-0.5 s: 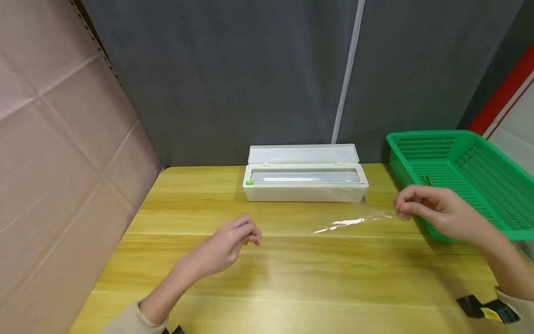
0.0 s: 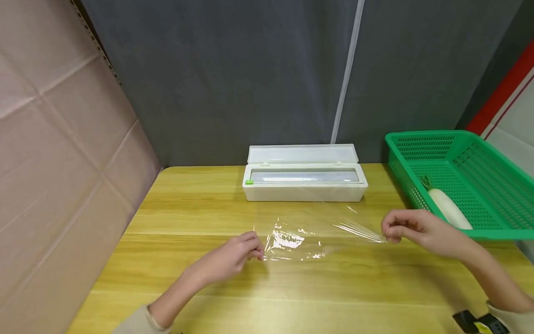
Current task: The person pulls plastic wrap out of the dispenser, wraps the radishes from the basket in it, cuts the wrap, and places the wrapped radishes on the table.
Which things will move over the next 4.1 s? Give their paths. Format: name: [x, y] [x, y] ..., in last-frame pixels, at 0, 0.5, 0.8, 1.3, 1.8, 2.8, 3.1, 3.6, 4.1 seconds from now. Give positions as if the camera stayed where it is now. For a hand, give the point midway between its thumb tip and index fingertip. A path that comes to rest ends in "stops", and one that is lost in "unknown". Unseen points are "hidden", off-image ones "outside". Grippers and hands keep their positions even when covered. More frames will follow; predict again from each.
right hand: [389, 235] [375, 263] [370, 271] [364, 269] [358, 261] [360, 257] [366, 239] [388, 206] [413, 183]

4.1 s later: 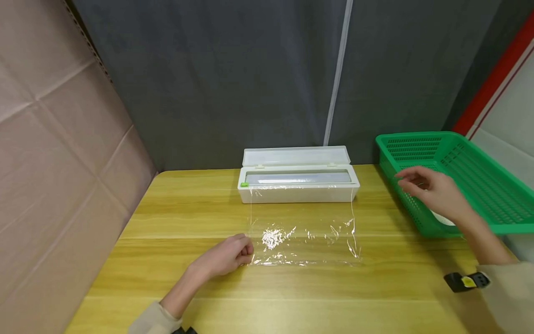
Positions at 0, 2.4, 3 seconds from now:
white radish with green top: [442, 219] [439, 188] [431, 162]
right hand: [402, 182] [446, 188] [436, 166]

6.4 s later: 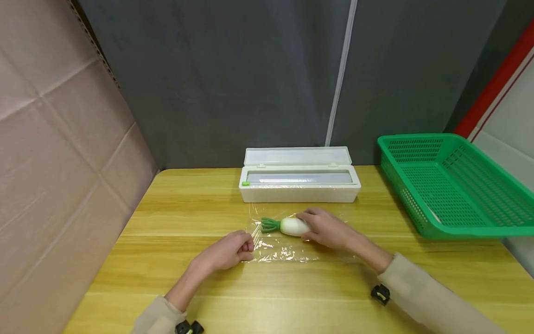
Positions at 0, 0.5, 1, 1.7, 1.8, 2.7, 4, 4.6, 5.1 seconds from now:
clear plastic wrap sheet: [300, 239] [301, 237] [301, 237] [302, 236] [302, 236] [303, 235] [302, 212] stops
left hand: [251, 257] [250, 255] [250, 257] [249, 258] [248, 258] [247, 253] [247, 220] [248, 210] [249, 207]
right hand: [299, 228] [304, 225] [322, 229] [348, 255] [352, 260] [358, 258] [360, 216] [357, 208] [352, 209]

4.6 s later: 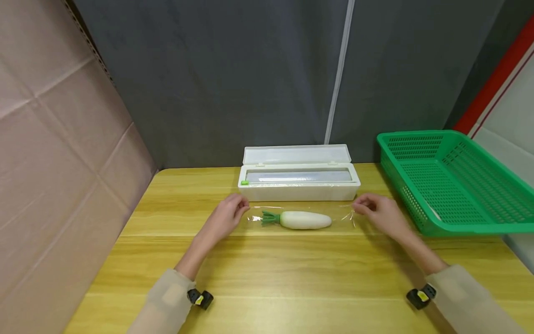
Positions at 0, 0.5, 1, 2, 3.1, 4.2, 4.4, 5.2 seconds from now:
left hand: [247, 209] [249, 207] [248, 206] [251, 210] [239, 197] [250, 181] stops
right hand: [356, 207] [352, 208] [351, 208] [348, 210] [353, 191] [309, 181] [305, 179] [276, 177]

